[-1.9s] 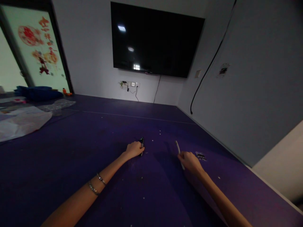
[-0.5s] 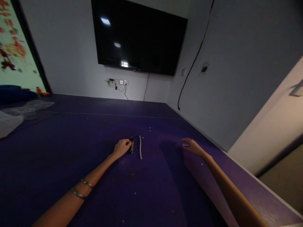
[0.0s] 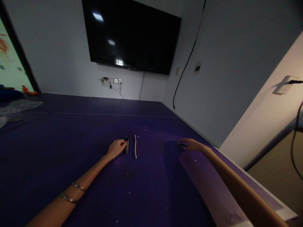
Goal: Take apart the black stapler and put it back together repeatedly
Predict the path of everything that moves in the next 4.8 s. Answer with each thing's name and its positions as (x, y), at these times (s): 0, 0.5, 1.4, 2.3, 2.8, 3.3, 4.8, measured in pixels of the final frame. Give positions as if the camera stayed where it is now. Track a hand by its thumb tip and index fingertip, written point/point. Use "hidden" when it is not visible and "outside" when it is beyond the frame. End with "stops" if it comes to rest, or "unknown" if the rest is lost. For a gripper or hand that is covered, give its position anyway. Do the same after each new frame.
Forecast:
small dark pack of staples: (182, 146) (173, 142) (145, 141) stops
left hand: (126, 142)/(124, 147) (126, 142)/(125, 148) (126, 143)/(125, 147) (119, 138)/(119, 142) (117, 142)/(117, 137) (117, 142)/(117, 138) (127, 136)/(127, 141)
right hand: (186, 148)/(179, 142) (177, 145)/(171, 138) (147, 145)/(142, 137) (157, 142)/(155, 137) stops

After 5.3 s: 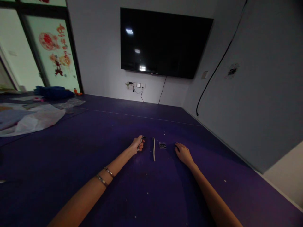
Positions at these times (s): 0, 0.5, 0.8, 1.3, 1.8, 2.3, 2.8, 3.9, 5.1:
black and silver stapler: (141, 143) (141, 145) (141, 145) (140, 145) (140, 144) (143, 139) (148, 139) (150, 139) (152, 140)
long white strip: (154, 149) (154, 149) (154, 149) (154, 149) (154, 149) (154, 149) (154, 149) (163, 137) (164, 136)
left hand: (142, 136)/(144, 141) (143, 137)/(142, 143) (144, 137)/(142, 143) (144, 137)/(143, 143) (144, 137)/(143, 142) (146, 135)/(148, 136) (153, 138)/(149, 137) (155, 143)/(151, 139) (157, 144)/(153, 141)

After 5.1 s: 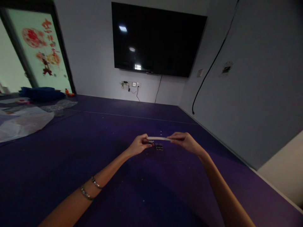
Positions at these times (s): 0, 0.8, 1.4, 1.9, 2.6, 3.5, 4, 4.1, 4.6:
long white strip: (160, 138) (160, 140) (163, 140) (163, 139) (163, 139) (162, 139) (175, 120) (173, 124) (161, 145)
left hand: (153, 147)/(149, 143) (152, 146)/(149, 143) (154, 147)/(150, 144) (154, 147)/(150, 143) (154, 147)/(150, 144) (154, 148)/(151, 145) (150, 140)/(149, 140) stops
right hand: (171, 141)/(166, 139) (171, 143)/(167, 140) (173, 143)/(168, 141) (174, 143)/(169, 140) (173, 143)/(168, 140) (173, 142)/(169, 140) (175, 129)/(172, 126) (173, 132)/(170, 128) (162, 156)/(161, 146)

